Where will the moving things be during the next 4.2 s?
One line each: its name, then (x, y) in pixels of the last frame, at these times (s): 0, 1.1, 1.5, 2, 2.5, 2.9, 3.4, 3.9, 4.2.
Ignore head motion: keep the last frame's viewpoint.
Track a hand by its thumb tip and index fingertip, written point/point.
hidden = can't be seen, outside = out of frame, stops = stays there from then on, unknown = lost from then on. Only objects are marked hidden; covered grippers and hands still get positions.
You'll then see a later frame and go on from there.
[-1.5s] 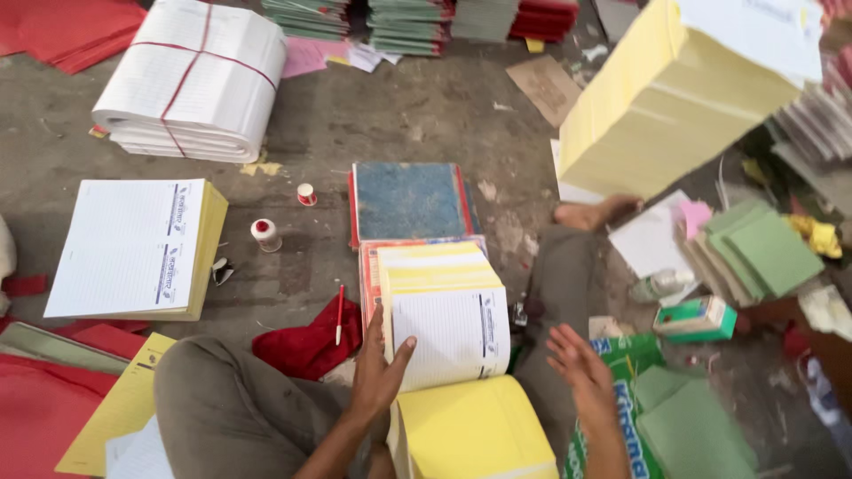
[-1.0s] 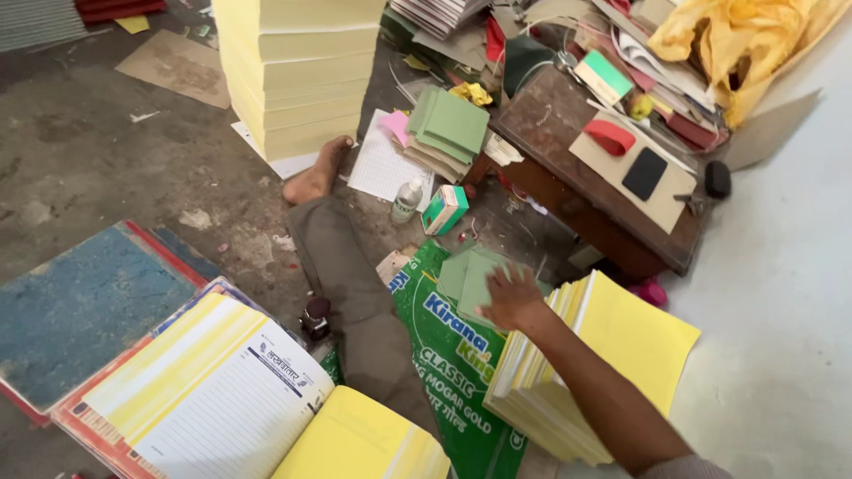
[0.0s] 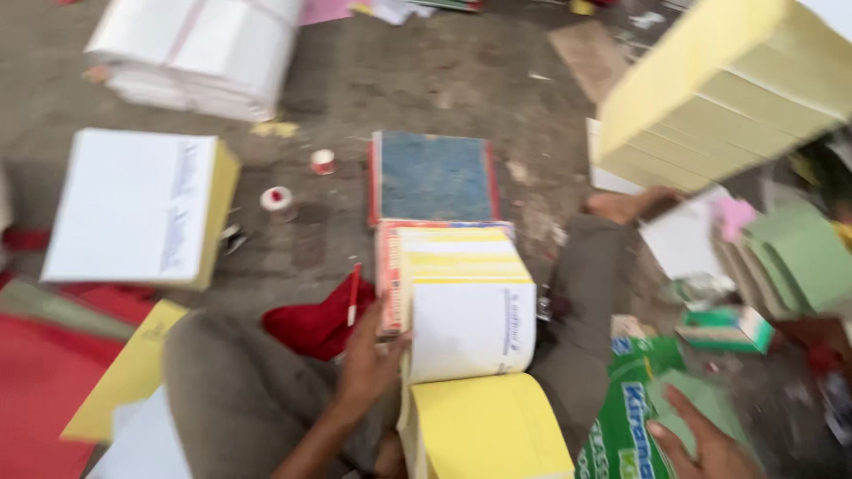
stack of white and yellow printed forms: (469, 346) (471, 346) (474, 340) (472, 326) (465, 328) (469, 330) stops
left hand: (408, 333)/(382, 292) (438, 286)/(421, 281) (449, 280)/(434, 303) (449, 295)/(441, 305) (448, 305)/(443, 307) (469, 313)/(455, 327) (418, 288)/(401, 261) (429, 279)/(415, 261) (440, 252)/(424, 273)
right hand: (658, 428)/(673, 390) (444, 378)/(451, 324) (442, 375)/(449, 333) (498, 242)/(477, 215) (512, 252)/(479, 230) (492, 313)/(467, 339) (468, 336)/(460, 331) stops

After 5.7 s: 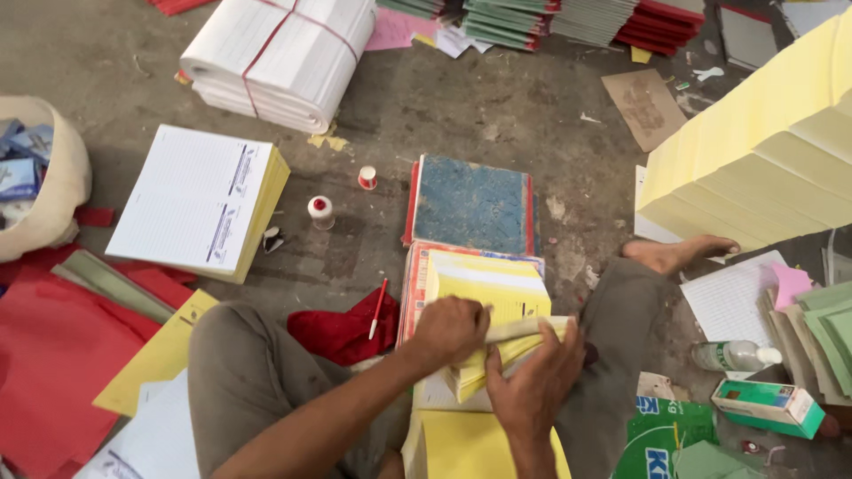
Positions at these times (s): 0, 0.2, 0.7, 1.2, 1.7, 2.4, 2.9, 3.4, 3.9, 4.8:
stack of white and yellow printed forms: (486, 359) (485, 360) (493, 366) (498, 368) (500, 361) (498, 349) (496, 362) (500, 375) (500, 375) (508, 374)
metal numbering stamp: (587, 354) (587, 354) (587, 354) (587, 354) (587, 354) (587, 354) (587, 354) (587, 354) (585, 357) (550, 344)
left hand: (489, 310)/(472, 328) (460, 316)/(455, 324) (446, 299)/(430, 265) (461, 295)/(456, 273) (477, 276)/(461, 292) (480, 291)/(469, 303) (476, 286)/(466, 300) (386, 369)/(380, 364) (418, 394)/(417, 380) (449, 350)/(472, 329)
right hand: (503, 347)/(545, 330) (488, 370)/(484, 347) (465, 424)/(486, 378) (473, 420)/(493, 373) (476, 420)/(494, 373) (470, 401)/(487, 360) (475, 377)/(494, 334) (652, 307)/(672, 297) (588, 358)/(590, 343) (570, 346)/(572, 328)

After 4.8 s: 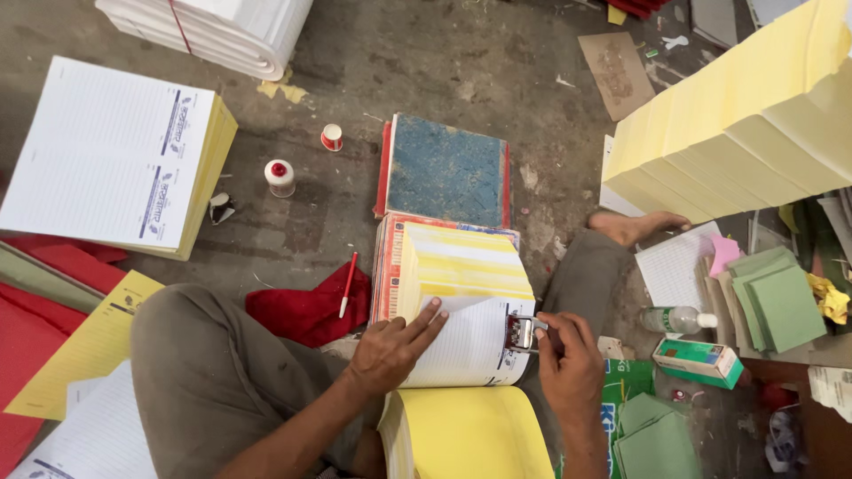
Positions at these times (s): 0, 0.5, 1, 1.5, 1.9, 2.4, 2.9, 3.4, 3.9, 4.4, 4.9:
metal numbering stamp: (527, 334) (525, 305) (504, 307) (545, 308) (523, 307) (513, 300) (533, 308) (508, 314) (503, 312) (503, 316) (506, 318)
left hand: (411, 334)/(438, 312) (422, 335)/(444, 311) (420, 328)/(438, 304) (445, 389)/(461, 381) (410, 328)/(429, 303) (447, 380)/(468, 354) (418, 337)/(438, 313) (416, 335)/(437, 305) (426, 327)/(441, 301) stops
right hand: (542, 332)/(546, 315) (550, 297)/(554, 285) (527, 295)/(529, 280) (576, 300)/(580, 288) (549, 293)/(552, 277) (544, 288)/(544, 269) (567, 299)/(572, 281) (531, 299)/(534, 281) (528, 295)/(529, 275) (528, 297)/(526, 278) (528, 302)/(527, 281)

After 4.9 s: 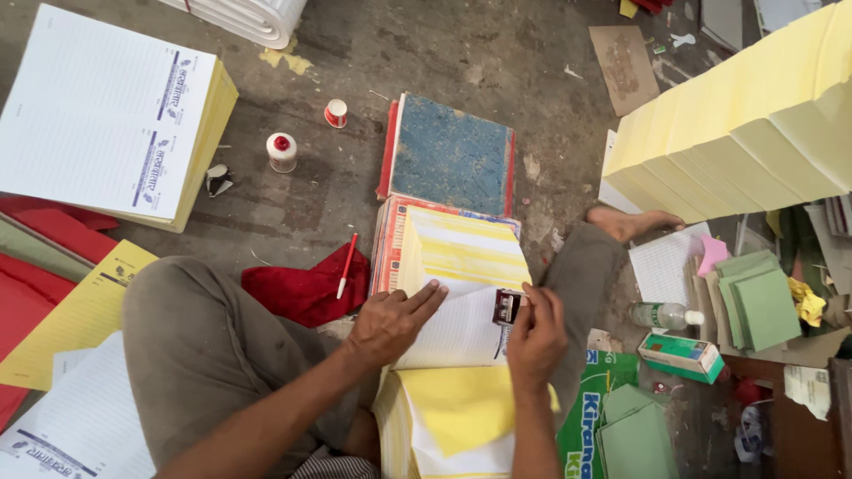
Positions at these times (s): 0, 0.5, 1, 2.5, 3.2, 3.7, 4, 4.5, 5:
metal numbering stamp: (511, 307) (509, 307) (511, 307) (518, 304) (521, 298) (515, 303) (529, 300) stops
left hand: (423, 312)/(441, 291) (415, 311)/(441, 285) (419, 313)/(442, 288) (421, 310)/(441, 291) (444, 381)/(463, 358) (442, 371)/(459, 347) (426, 317)/(445, 303) (430, 324)/(448, 308) (427, 342)/(452, 329)
right hand: (531, 292)/(532, 271) (528, 291)/(529, 272) (530, 291)/(531, 272) (537, 296)/(540, 276) (549, 293)/(553, 273) (542, 292)/(546, 272) (551, 296)/(554, 275) (558, 287)/(562, 268) (558, 295)/(561, 276)

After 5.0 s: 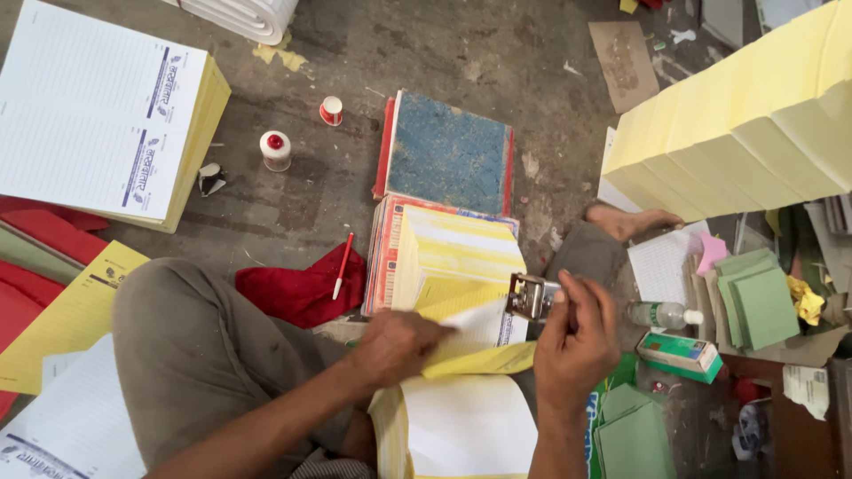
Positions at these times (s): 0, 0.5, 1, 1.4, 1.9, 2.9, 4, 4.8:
metal numbering stamp: (535, 298) (534, 292) (533, 295) (535, 300) (535, 295) (529, 293) (518, 313) (531, 297)
left hand: (430, 344)/(455, 330) (440, 350)/(460, 331) (449, 370)/(468, 353) (439, 332)/(458, 322) (434, 346)/(454, 331) (448, 369)/(463, 354) (439, 339)/(456, 307) (446, 376)/(465, 358)
right hand: (562, 296)/(565, 277) (562, 293)/(563, 274) (560, 296)/(563, 278) (562, 297)/(565, 277) (562, 293)/(565, 275) (556, 293)/(560, 274) (539, 298)/(541, 277) (559, 296)/(562, 279)

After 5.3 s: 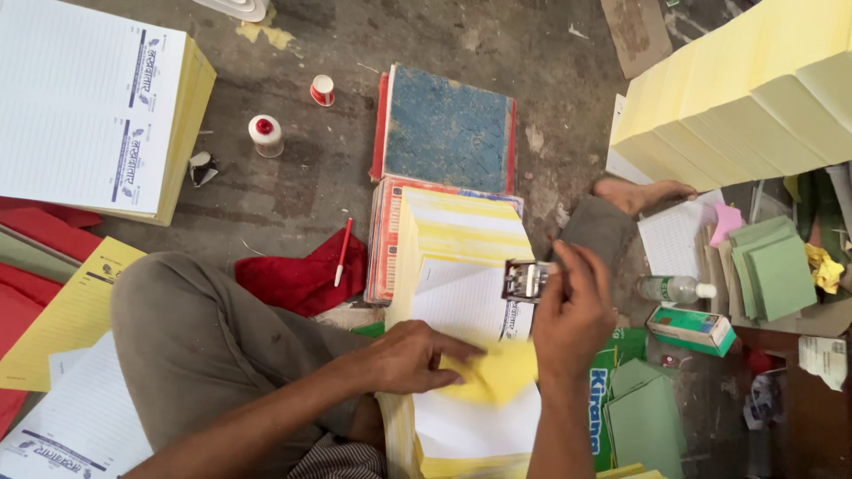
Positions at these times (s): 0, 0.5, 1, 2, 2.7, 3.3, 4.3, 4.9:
metal numbering stamp: (528, 281) (529, 283) (525, 296) (525, 302) (531, 296) (532, 284) (530, 291) (514, 300)
left hand: (444, 360)/(466, 338) (447, 367)/(471, 341) (441, 373)/(465, 338) (442, 339)/(456, 305) (419, 312)/(443, 288) (437, 353)/(462, 329) (450, 374)/(471, 351) (427, 310)/(448, 285)
right hand: (559, 280)/(562, 261) (559, 278)/(561, 259) (552, 288)/(558, 266) (545, 288)/(549, 268) (548, 286)/(552, 268) (562, 287)/(566, 267) (560, 290)/(563, 272) (536, 287)/(538, 267)

